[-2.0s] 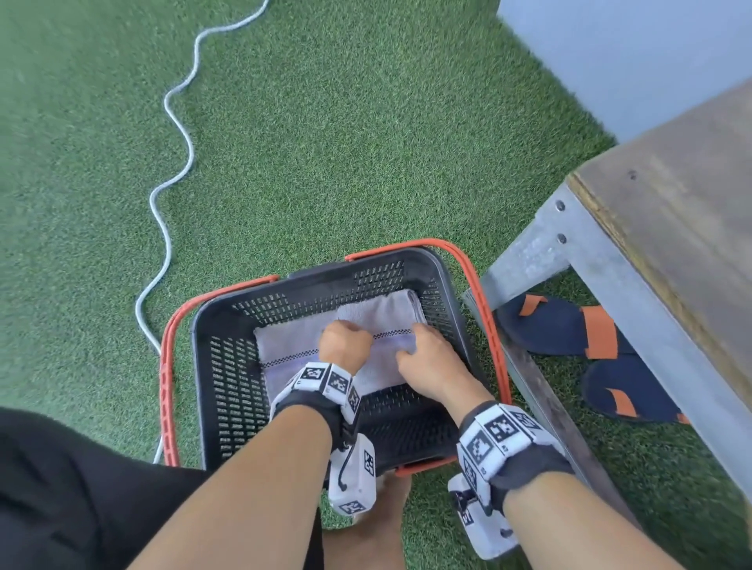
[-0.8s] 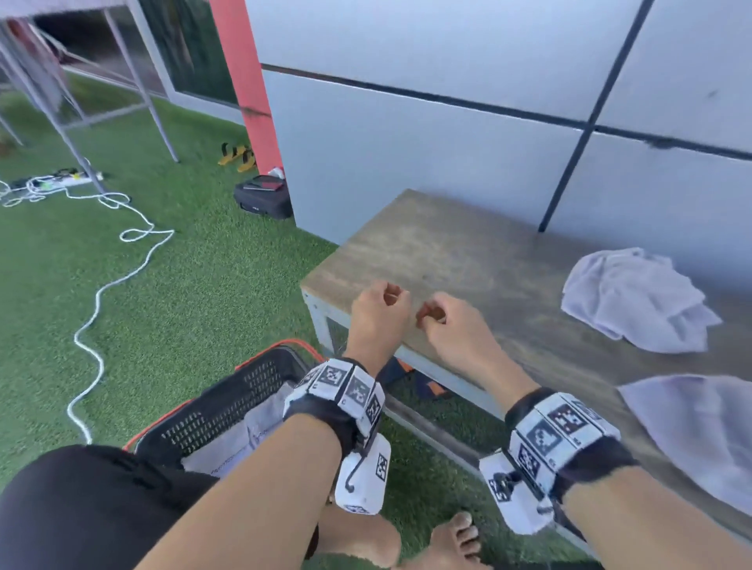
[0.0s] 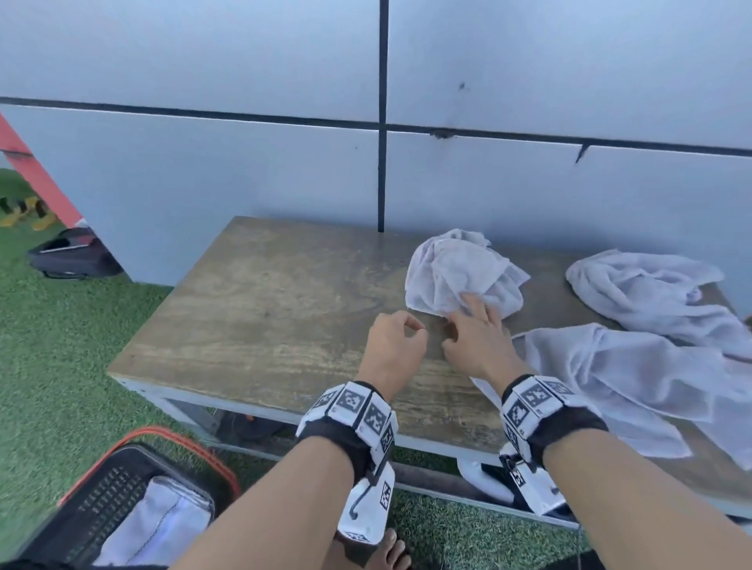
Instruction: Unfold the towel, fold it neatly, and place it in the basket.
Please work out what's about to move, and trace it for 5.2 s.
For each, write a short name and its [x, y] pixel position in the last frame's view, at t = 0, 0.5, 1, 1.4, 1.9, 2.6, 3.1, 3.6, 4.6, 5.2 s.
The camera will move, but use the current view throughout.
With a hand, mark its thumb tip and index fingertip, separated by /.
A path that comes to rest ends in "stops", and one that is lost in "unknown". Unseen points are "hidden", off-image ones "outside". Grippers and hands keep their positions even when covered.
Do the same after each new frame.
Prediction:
light grey towel with checkered stripe: [463, 275] [428, 279] [430, 299] [415, 296] [413, 288] [397, 291] [389, 356] [383, 380] [428, 174] [425, 181]
left hand: [419, 327]/[421, 328] [426, 318]/[415, 302] [421, 290]/[427, 305] [365, 282]/[360, 300] [392, 280]/[376, 300] [307, 283]/[300, 309] [385, 341]/[366, 364] [363, 339]/[345, 360] [357, 117]/[367, 120] [356, 114]/[364, 118]
right hand: [451, 343]/[442, 316] [439, 274]/[434, 272] [442, 330]/[435, 294] [466, 279]/[460, 265] [438, 268]/[447, 287] [464, 240]/[475, 267] [418, 359]/[437, 374] [425, 325]/[432, 344] [510, 125]/[520, 146] [503, 135]/[502, 158]

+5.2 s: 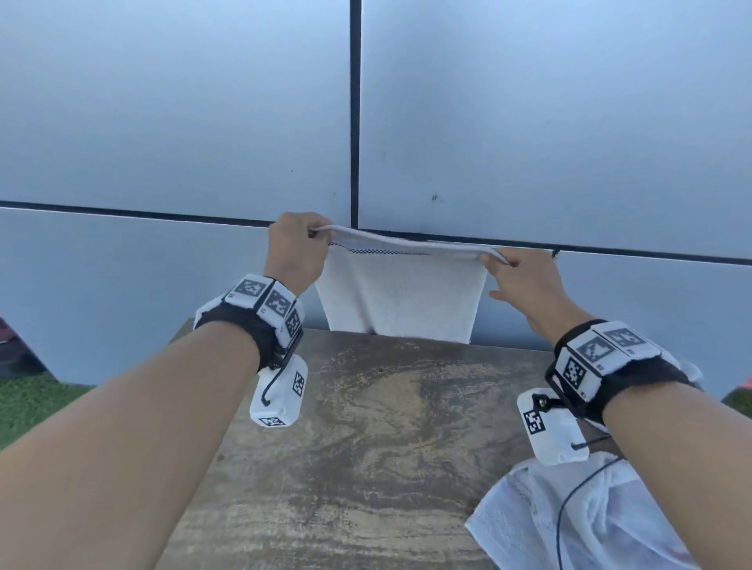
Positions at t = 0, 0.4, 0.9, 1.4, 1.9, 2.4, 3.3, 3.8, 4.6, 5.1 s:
light grey towel with checkered stripe: [402, 288] [399, 325] [387, 410] [389, 456] [385, 501] [378, 549] [372, 543] [382, 480] [374, 456] [371, 459]
left hand: [328, 231]/[337, 234] [299, 302]/[313, 307] [266, 444]/[285, 449] [257, 484]/[258, 504] [241, 554]/[249, 554] outside outside [281, 400]/[268, 412] [291, 373]/[283, 383] [296, 374]/[285, 380]
right hand: [482, 254]/[483, 274] [485, 316]/[509, 345] [500, 461]/[517, 483] [526, 494]/[531, 526] [521, 523]/[551, 555] [498, 543]/[486, 563] outside [476, 396]/[506, 421] [447, 370]/[453, 392] [443, 378]/[452, 385]

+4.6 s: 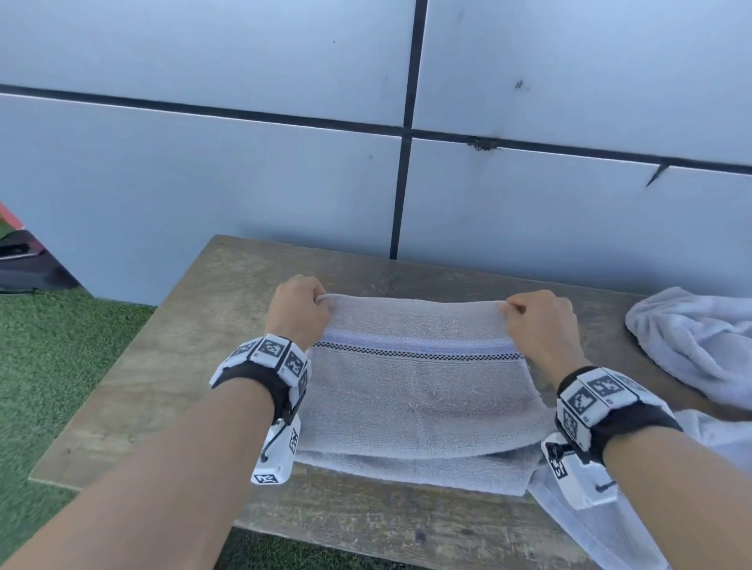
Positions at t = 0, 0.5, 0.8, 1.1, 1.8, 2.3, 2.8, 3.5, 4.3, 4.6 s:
light grey towel with checkered stripe: [419, 390] [416, 393] [416, 399] [415, 411] [411, 439] [435, 443] [453, 454] [472, 417] [445, 325] [443, 290]
left hand: [329, 298]/[320, 309] [334, 300]/[323, 305] [332, 308]/[325, 315] [322, 334]/[316, 338] [267, 371]/[287, 390] [276, 370]/[301, 370] [289, 380]/[304, 404] [267, 310]/[278, 311] [208, 138]/[224, 158] [224, 128]/[242, 147]
right hand: [506, 305]/[512, 330] [500, 314]/[511, 323] [504, 330]/[509, 330] [506, 346]/[511, 347] [533, 345]/[527, 352] [587, 314]/[575, 321] [621, 321]/[602, 322] [695, 288]/[676, 286] [704, 159]/[668, 163] [691, 147]/[663, 155]

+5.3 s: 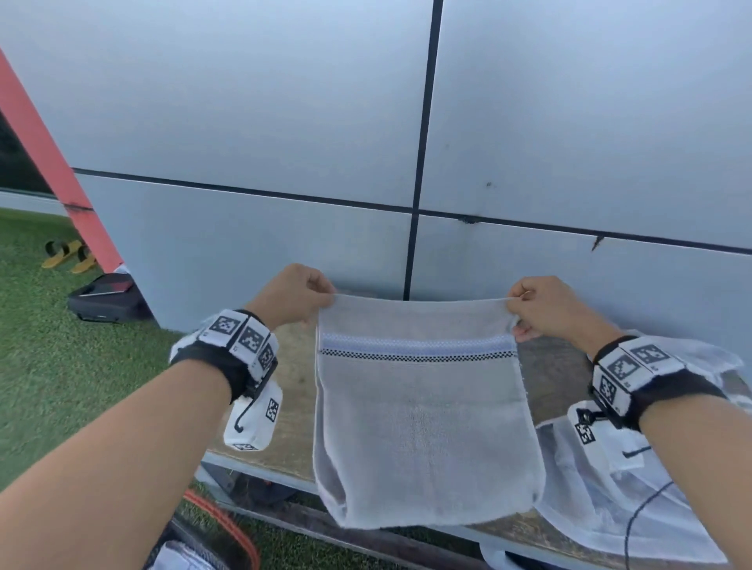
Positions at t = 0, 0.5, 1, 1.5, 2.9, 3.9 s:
light grey towel with checkered stripe: [423, 409] [410, 414] [415, 414] [411, 427] [416, 425] [415, 407]
left hand: [330, 297]/[331, 300] [338, 366]/[343, 359] [339, 484]/[334, 478] [311, 501]/[300, 508] [347, 342]/[348, 333] [338, 328]/[331, 331]
right hand: [511, 306]/[511, 309] [445, 378]/[441, 355] [362, 453]/[367, 411] [360, 455]/[365, 412] [466, 339]/[466, 331] [478, 318]/[478, 315]

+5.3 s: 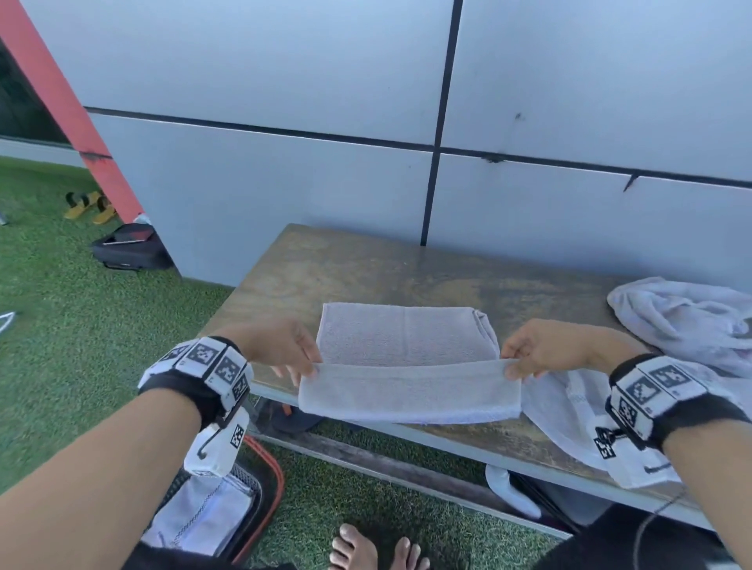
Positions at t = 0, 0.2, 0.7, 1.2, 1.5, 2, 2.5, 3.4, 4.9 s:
light grey towel with checkered stripe: [409, 363] [408, 361] [396, 364] [399, 367] [399, 364] [409, 362] [406, 363] [409, 345] [414, 336]
left hand: [317, 374]/[321, 373] [323, 354]/[327, 352] [465, 344]/[465, 312] [473, 346]/[463, 314] [470, 345]/[465, 317] [396, 376]/[387, 361] [347, 371]/[337, 362] [331, 307]/[322, 312] [339, 355]/[320, 352]
right hand: [504, 375]/[506, 376] [495, 353]/[498, 356] [479, 314]/[486, 330] [488, 308]/[498, 323] [491, 318]/[496, 326] [464, 368]/[468, 363] [468, 371]/[468, 361] [482, 308]/[483, 316] [504, 355]/[519, 369]

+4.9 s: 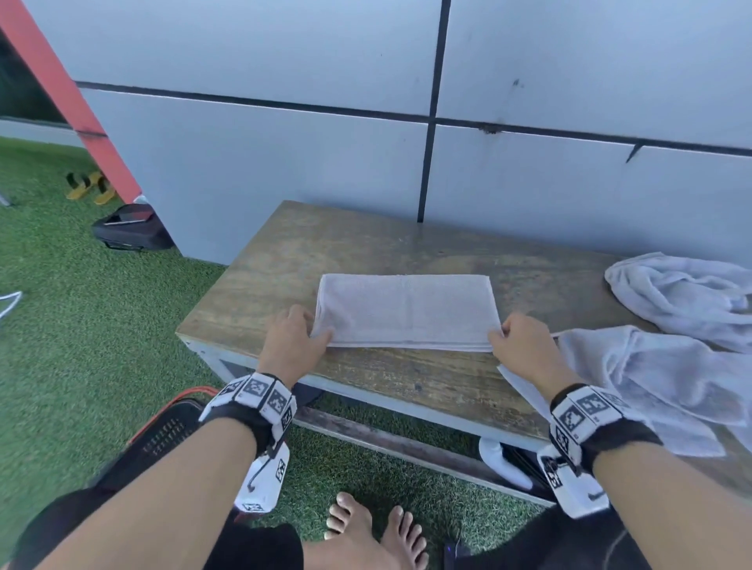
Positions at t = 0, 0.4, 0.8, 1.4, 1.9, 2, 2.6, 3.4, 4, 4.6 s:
light grey towel with checkered stripe: [407, 311] [406, 314] [405, 318] [405, 318] [405, 318] [407, 318] [403, 324] [397, 321] [403, 358] [415, 348]
left hand: [330, 329]/[312, 327] [319, 330]/[303, 338] [365, 303]/[362, 286] [384, 307]/[376, 279] [356, 303]/[341, 279] [356, 304]/[340, 280] [340, 367]/[354, 350] [370, 333]/[377, 337] [378, 337]/[352, 358] [385, 307]/[371, 333]
right hand: [495, 330]/[509, 343] [502, 338]/[515, 341] [442, 309]/[449, 295] [408, 313]/[421, 284] [439, 314]/[454, 293] [432, 321]/[445, 317] [441, 356]/[426, 313] [422, 375]/[412, 360] [431, 343]/[433, 353] [449, 326]/[454, 344]

